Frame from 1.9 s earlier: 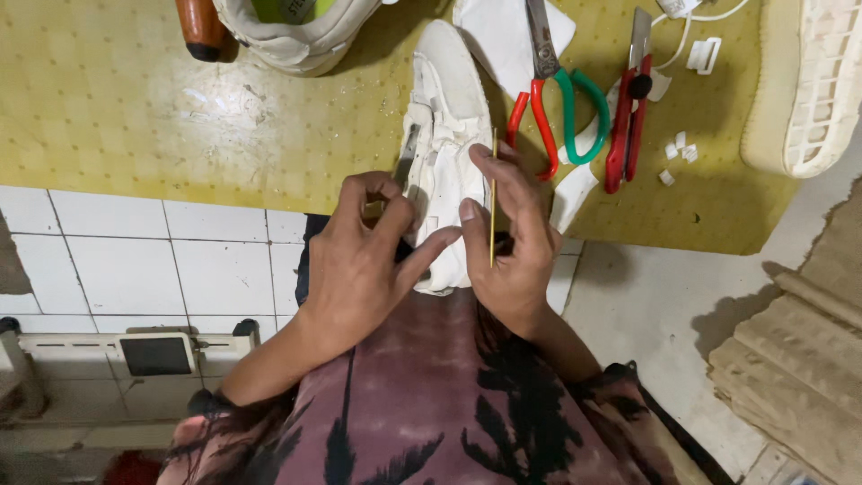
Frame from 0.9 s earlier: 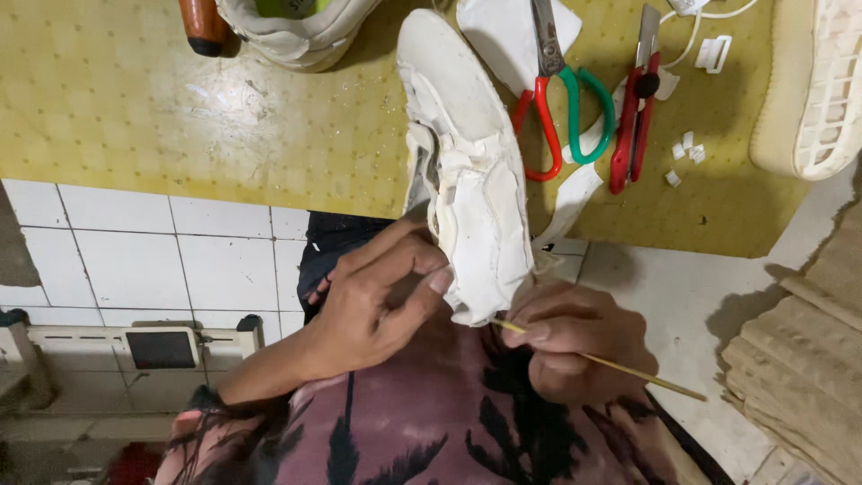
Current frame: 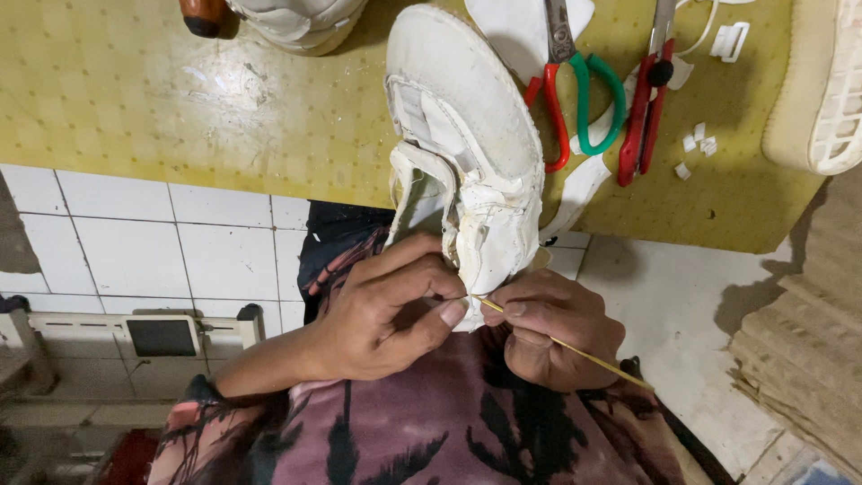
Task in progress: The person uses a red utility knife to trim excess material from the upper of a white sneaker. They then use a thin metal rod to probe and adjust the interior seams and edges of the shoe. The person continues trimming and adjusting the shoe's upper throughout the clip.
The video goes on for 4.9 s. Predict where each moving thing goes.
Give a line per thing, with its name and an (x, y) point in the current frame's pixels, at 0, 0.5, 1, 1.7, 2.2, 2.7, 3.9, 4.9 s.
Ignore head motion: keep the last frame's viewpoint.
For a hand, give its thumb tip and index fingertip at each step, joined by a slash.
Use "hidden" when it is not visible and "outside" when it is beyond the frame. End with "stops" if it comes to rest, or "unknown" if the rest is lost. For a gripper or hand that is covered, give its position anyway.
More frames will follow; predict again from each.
thin brass-colored rod: (566, 344) (564, 346) (580, 318) (567, 320) (582, 329) (573, 340) (573, 350) (564, 324)
left hand: (460, 303)/(458, 303) (462, 296)/(460, 297) (464, 298)/(466, 294) (467, 288)/(467, 287) (465, 287)/(462, 291) (465, 289)/(467, 288) (467, 295)/(468, 294) (470, 279)/(468, 285)
right hand: (518, 322)/(513, 309) (513, 308)/(505, 306) (538, 314)/(531, 301) (522, 293)/(512, 293) (539, 320)/(529, 307) (527, 326)/(508, 312) (522, 333)/(516, 317) (518, 289)/(510, 286)

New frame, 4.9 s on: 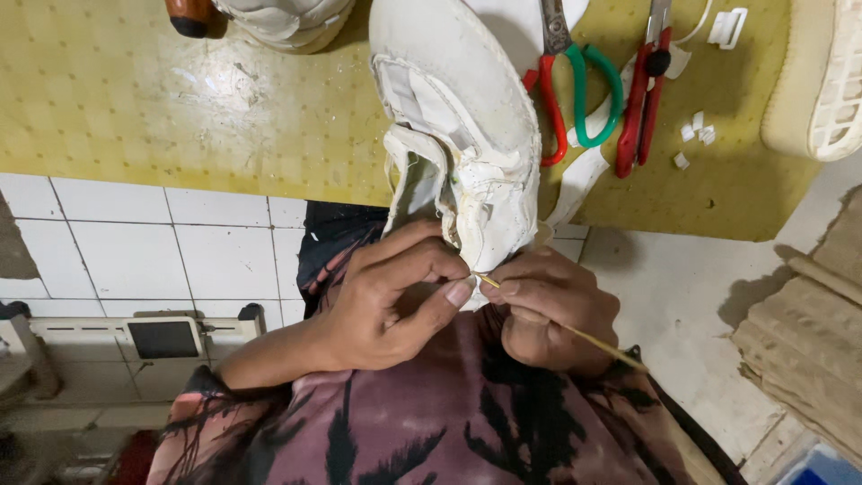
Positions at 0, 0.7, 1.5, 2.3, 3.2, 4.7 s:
white soleless sneaker upper: (463, 151) (463, 161) (477, 159) (473, 173) (462, 175) (462, 173)
thin brass-colored rod: (562, 323) (717, 82) hidden (702, 76) stops
red utility knife: (644, 84) (644, 84) (664, 80) (549, 295) (547, 282) (545, 261)
left hand: (466, 279)/(465, 285) (455, 233)/(416, 219) (459, 170)/(453, 185) (462, 204)/(458, 217) (457, 197)/(426, 162) (447, 216)/(416, 154)
right hand: (515, 288)/(507, 284) (705, 93)/(708, 97) (646, 87)/(698, 45) (497, 289)/(527, 249) (509, 273)/(530, 235) (504, 263)/(513, 224)

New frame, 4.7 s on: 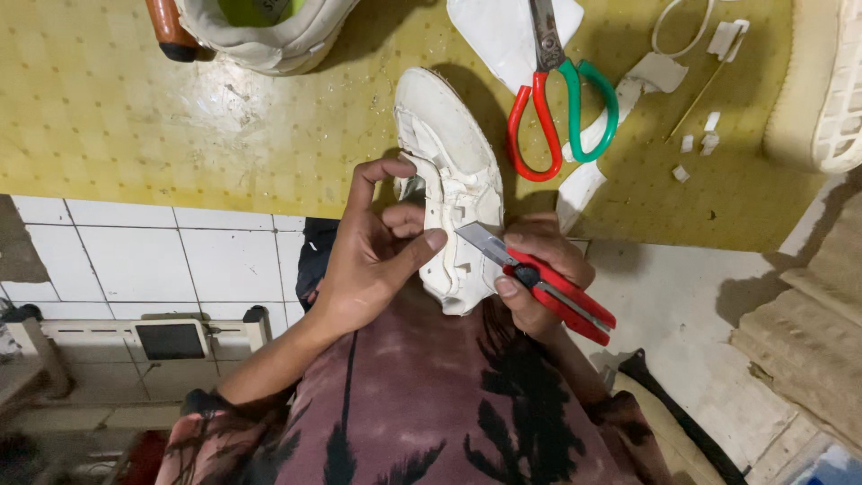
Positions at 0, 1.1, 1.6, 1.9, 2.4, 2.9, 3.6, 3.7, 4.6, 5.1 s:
red utility knife: (537, 280) (528, 285) (529, 291) (530, 285) (530, 279) (502, 329) (526, 285) stops
left hand: (439, 235)/(408, 172) (445, 214)/(404, 169) (436, 212)/(397, 173) (442, 215)/(409, 177) (437, 220)/(410, 177) (440, 234)/(409, 176) (438, 237)/(419, 173) (438, 237)/(420, 173) (398, 238)/(443, 242) (422, 239)/(426, 248)
right hand: (497, 281)/(507, 240) (481, 281)/(494, 245) (480, 287)/(488, 255) (484, 287)/(493, 251) (481, 287)/(490, 247) (455, 306)/(456, 300) (479, 293)/(486, 252) (482, 291)/(489, 252) (492, 281)/(497, 247) (485, 289)/(492, 252)

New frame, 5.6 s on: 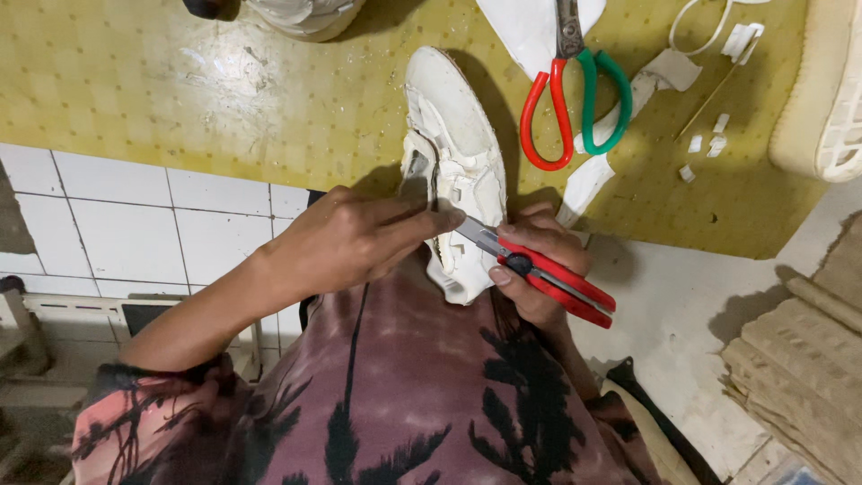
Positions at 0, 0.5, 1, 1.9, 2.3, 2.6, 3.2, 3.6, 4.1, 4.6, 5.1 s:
red utility knife: (535, 268) (532, 269) (527, 270) (535, 270) (534, 272) (538, 273) (545, 272) (544, 282) (539, 311) (533, 304) (537, 297)
left hand: (426, 216)/(450, 215) (401, 212)/(443, 210) (407, 209)/(440, 217) (392, 210)/(448, 225) (422, 221)/(445, 222) (423, 222)/(442, 227) (410, 216)/(451, 235) (425, 235)/(440, 237) (410, 227)/(449, 236) (431, 244)/(451, 234) (433, 238)/(451, 236)
right hand: (492, 267)/(502, 230) (487, 266)/(498, 232) (479, 271)/(493, 235) (494, 270)/(497, 237) (489, 277)/(497, 239) (497, 273)/(497, 242) (501, 272)/(500, 244) (497, 280)/(501, 248) (494, 295)/(509, 268) (484, 291)/(500, 261) (494, 288)/(503, 259)

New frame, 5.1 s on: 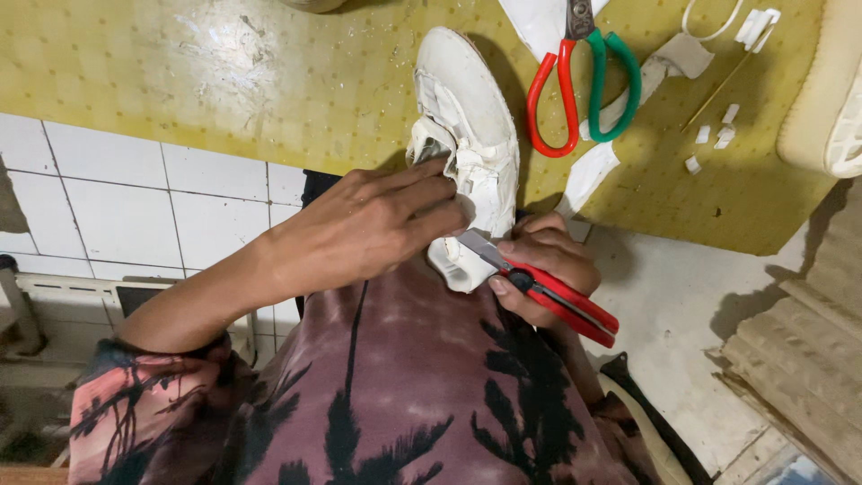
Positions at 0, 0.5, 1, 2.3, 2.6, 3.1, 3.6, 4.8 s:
white soleless sneaker upper: (469, 158) (473, 158) (476, 160) (481, 159) (483, 159) (479, 161) (492, 163) (508, 172)
red utility knife: (537, 286) (543, 281) (546, 277) (553, 271) (550, 275) (544, 286) (538, 310) (552, 322)
left hand: (433, 222)/(452, 219) (422, 223)/(461, 232) (415, 221)/(457, 232) (438, 227)/(457, 232) (415, 214)/(458, 233) (446, 248)/(458, 239) (447, 240)/(460, 249) (465, 241)/(493, 249)
right hand: (494, 276)/(504, 245) (496, 276)/(506, 248) (500, 273)/(507, 245) (507, 268)/(508, 240) (502, 274)/(503, 243) (499, 285)/(503, 253) (485, 303)/(504, 267) (510, 318)/(528, 288)

